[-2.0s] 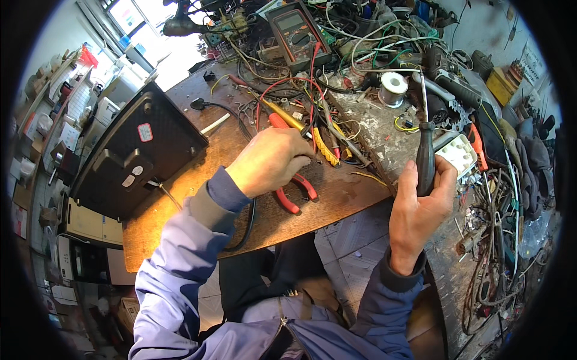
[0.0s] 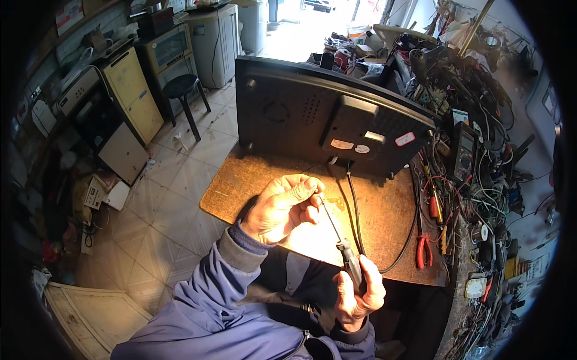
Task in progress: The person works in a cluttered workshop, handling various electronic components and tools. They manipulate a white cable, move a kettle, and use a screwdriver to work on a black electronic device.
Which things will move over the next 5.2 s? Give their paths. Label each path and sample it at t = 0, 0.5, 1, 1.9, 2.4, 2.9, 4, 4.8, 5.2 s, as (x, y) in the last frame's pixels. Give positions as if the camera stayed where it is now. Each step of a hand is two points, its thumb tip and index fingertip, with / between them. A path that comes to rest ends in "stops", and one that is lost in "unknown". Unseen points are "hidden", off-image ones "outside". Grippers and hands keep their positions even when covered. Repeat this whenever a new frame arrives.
black-handled screwdriver: (345, 248) (347, 250) (342, 251) (337, 245) (338, 234) (382, 204) (336, 212) (334, 200) (341, 197)
black induction cooker with power cord: (329, 121) (329, 121) (329, 121) (329, 121) (329, 121) (329, 121) (337, 132) stops
small metal screw: (319, 193) (319, 195) (320, 197) (318, 197) (328, 190) (365, 125) (290, 133) (284, 130) (279, 127)
left hand: (306, 180)/(317, 189) (312, 184)/(321, 192) (315, 184)/(321, 193) (316, 183)/(318, 194) (329, 178)/(331, 187) (261, 111)/(235, 86) (301, 172)/(279, 149) (302, 174)/(279, 149) (300, 169)/(276, 135)
right hand: (341, 273)/(363, 257) (345, 273)/(364, 261) (347, 275)/(349, 269) (332, 270)/(348, 257) (332, 260)/(354, 245) (369, 240)/(394, 223) (334, 256)/(359, 235) (334, 246)/(357, 224) (346, 242)/(373, 223)

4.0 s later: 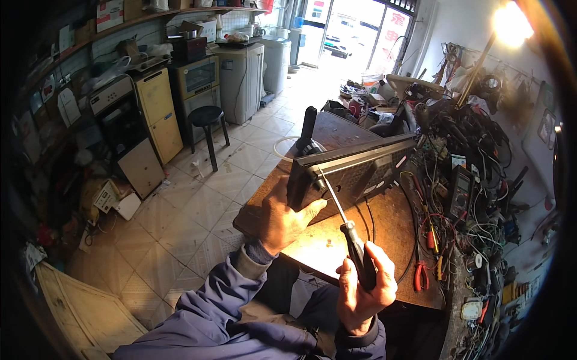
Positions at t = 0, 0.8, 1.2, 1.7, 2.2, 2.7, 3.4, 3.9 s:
black-handled screwdriver: (350, 230) (349, 221) (355, 216) (346, 217) (350, 216) stops
left hand: (323, 202)/(307, 182) (323, 204)/(307, 183) (323, 198)/(307, 171) (323, 189)/(308, 163) (316, 188)/(301, 172) (322, 189)/(307, 166) stops
right hand: (346, 265)/(367, 248) (347, 257)/(366, 239) (357, 251)/(379, 233) (345, 255)/(376, 236) (339, 249)/(374, 233) (348, 248)/(385, 228) (349, 249)/(376, 233) (354, 245)/(380, 231)

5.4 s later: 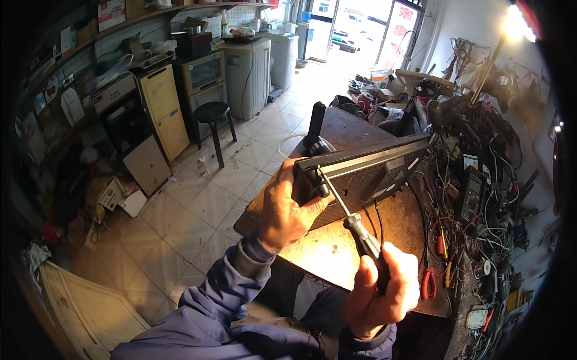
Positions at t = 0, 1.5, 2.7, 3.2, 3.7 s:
black-handled screwdriver: (355, 225) (439, 278) (460, 300) (457, 301) (455, 300)
black induction cooker with power cord: (359, 177) (337, 164) (388, 182) stops
left hand: (331, 192)/(312, 168) (296, 174)/(292, 153) (418, 254)/(425, 251) (414, 255)/(425, 256) (432, 237)/(443, 239)
right hand: (361, 262)/(386, 247) (434, 309)/(442, 289) (447, 305)/(453, 303) (445, 306)/(451, 305) (441, 305)/(448, 304)

